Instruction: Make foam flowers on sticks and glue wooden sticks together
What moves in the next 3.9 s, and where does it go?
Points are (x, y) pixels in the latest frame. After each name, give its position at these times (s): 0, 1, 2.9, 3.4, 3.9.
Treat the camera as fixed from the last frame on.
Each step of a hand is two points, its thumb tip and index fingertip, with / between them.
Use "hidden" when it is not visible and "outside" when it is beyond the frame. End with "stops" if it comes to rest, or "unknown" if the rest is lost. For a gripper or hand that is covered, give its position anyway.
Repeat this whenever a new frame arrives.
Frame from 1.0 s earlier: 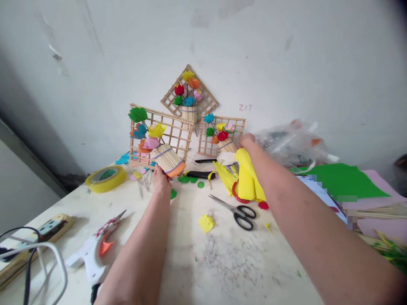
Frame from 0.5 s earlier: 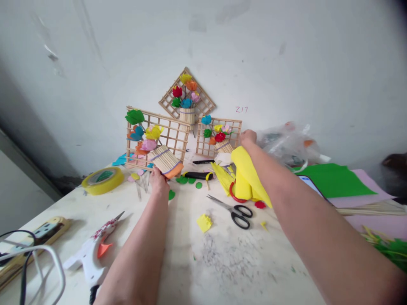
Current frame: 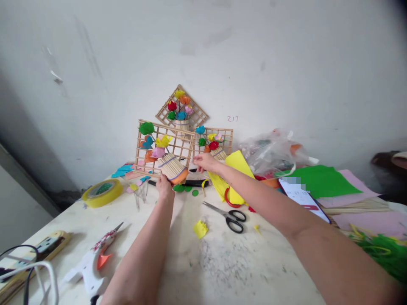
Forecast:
wooden lattice with foam flowers, green flower on top: (165, 151) (173, 154) hidden (183, 141) (183, 145)
left hand: (163, 171)/(166, 174) (170, 172)/(174, 175) (165, 173)/(170, 174) (189, 181)/(190, 182) (188, 182)/(190, 182)

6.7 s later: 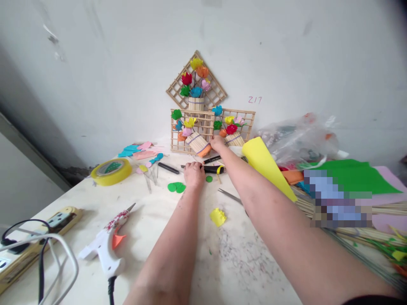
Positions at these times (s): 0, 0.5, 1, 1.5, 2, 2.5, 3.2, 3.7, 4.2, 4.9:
black and yellow utility knife: (211, 169) (211, 169) (211, 169) (211, 169) (211, 169) (211, 169) (202, 170) (206, 172) (214, 169) (201, 172)
left hand: (202, 167)/(202, 166) (202, 159)/(202, 159) (201, 169)/(204, 172) (213, 191)/(210, 189) (209, 203)/(208, 194) (197, 186)/(197, 181) (186, 174)/(186, 169) (180, 177)/(183, 170) (208, 178)/(204, 175) (200, 176)/(198, 174)
right hand: (210, 139)/(211, 140) (221, 144)/(218, 146) (229, 172)/(225, 175) (260, 196)/(254, 194) (255, 209)/(249, 202) (228, 195)/(224, 188) (211, 175)/(209, 169) (215, 177)/(214, 173) (224, 174)/(221, 169) (210, 177)/(209, 173)

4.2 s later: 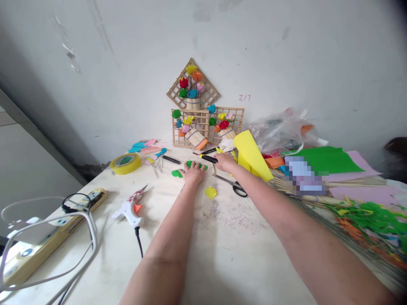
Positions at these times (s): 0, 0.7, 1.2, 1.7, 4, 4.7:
black and yellow utility knife: (209, 158) (199, 161) (200, 165) (200, 163) (180, 164) (187, 163)
black pen: (172, 159) (172, 159) (172, 159) (172, 159) (172, 159) (163, 160)
black pen: (209, 151) (209, 151) (206, 153) hidden (182, 154) (187, 151)
left hand: (204, 166)/(202, 164) (197, 164)/(196, 163) (202, 163)/(202, 161) (210, 165)/(199, 159) (192, 162)/(192, 160) (178, 163)/(178, 159)
right hand: (217, 162)/(215, 159) (206, 165)/(205, 162) (206, 155)/(204, 156) unknown

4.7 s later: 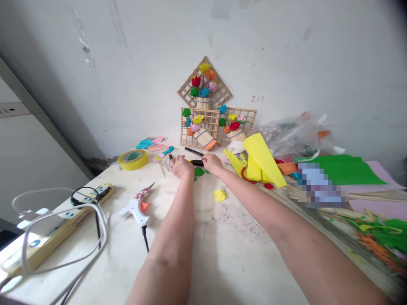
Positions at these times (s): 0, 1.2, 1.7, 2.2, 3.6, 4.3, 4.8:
black pen: (171, 158) (178, 155) (189, 154) hidden (197, 157) stops
large folded yellow foam sheet: (263, 158) (263, 158) (263, 158) (263, 158) (269, 129) (368, 130) (339, 152)
left hand: (185, 162)/(185, 157) (174, 162)/(174, 163) (184, 159)/(184, 160) (196, 163)/(194, 161) (227, 171)/(225, 163) stops
right hand: (204, 160)/(201, 160) (209, 165)/(206, 161) (195, 158)/(194, 161) unknown

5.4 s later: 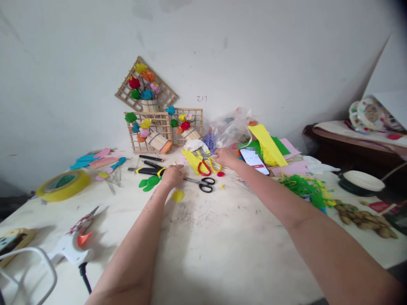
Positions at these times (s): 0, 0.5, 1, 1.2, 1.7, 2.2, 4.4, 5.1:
red-handled scissors: (203, 165) (204, 166) (210, 168) (212, 168) (217, 170) stops
black-handled scissors: (202, 183) (202, 183) (202, 183) (202, 183) (195, 181) hidden (215, 177) (215, 177)
white hot glue gun: (71, 243) (71, 243) (71, 243) (71, 243) (71, 243) (71, 243) (79, 236) (46, 252)
left hand: (185, 173)/(183, 166) (188, 174)/(186, 167) (194, 180)/(190, 167) (193, 179)/(187, 167) (177, 173)/(178, 166) (180, 174)/(181, 170) (89, 238)/(75, 234) (76, 230)/(56, 224)
right hand: (215, 157)/(217, 156) (207, 167)/(209, 161) unknown

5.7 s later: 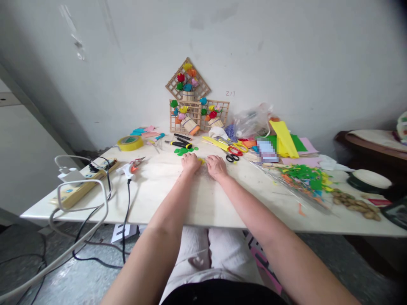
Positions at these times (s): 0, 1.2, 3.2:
left hand: (200, 161)/(195, 158) (206, 152)/(203, 154) (212, 161)/(212, 160)
right hand: (207, 163)/(205, 161) (209, 158)/(206, 158) (235, 143)/(235, 143)

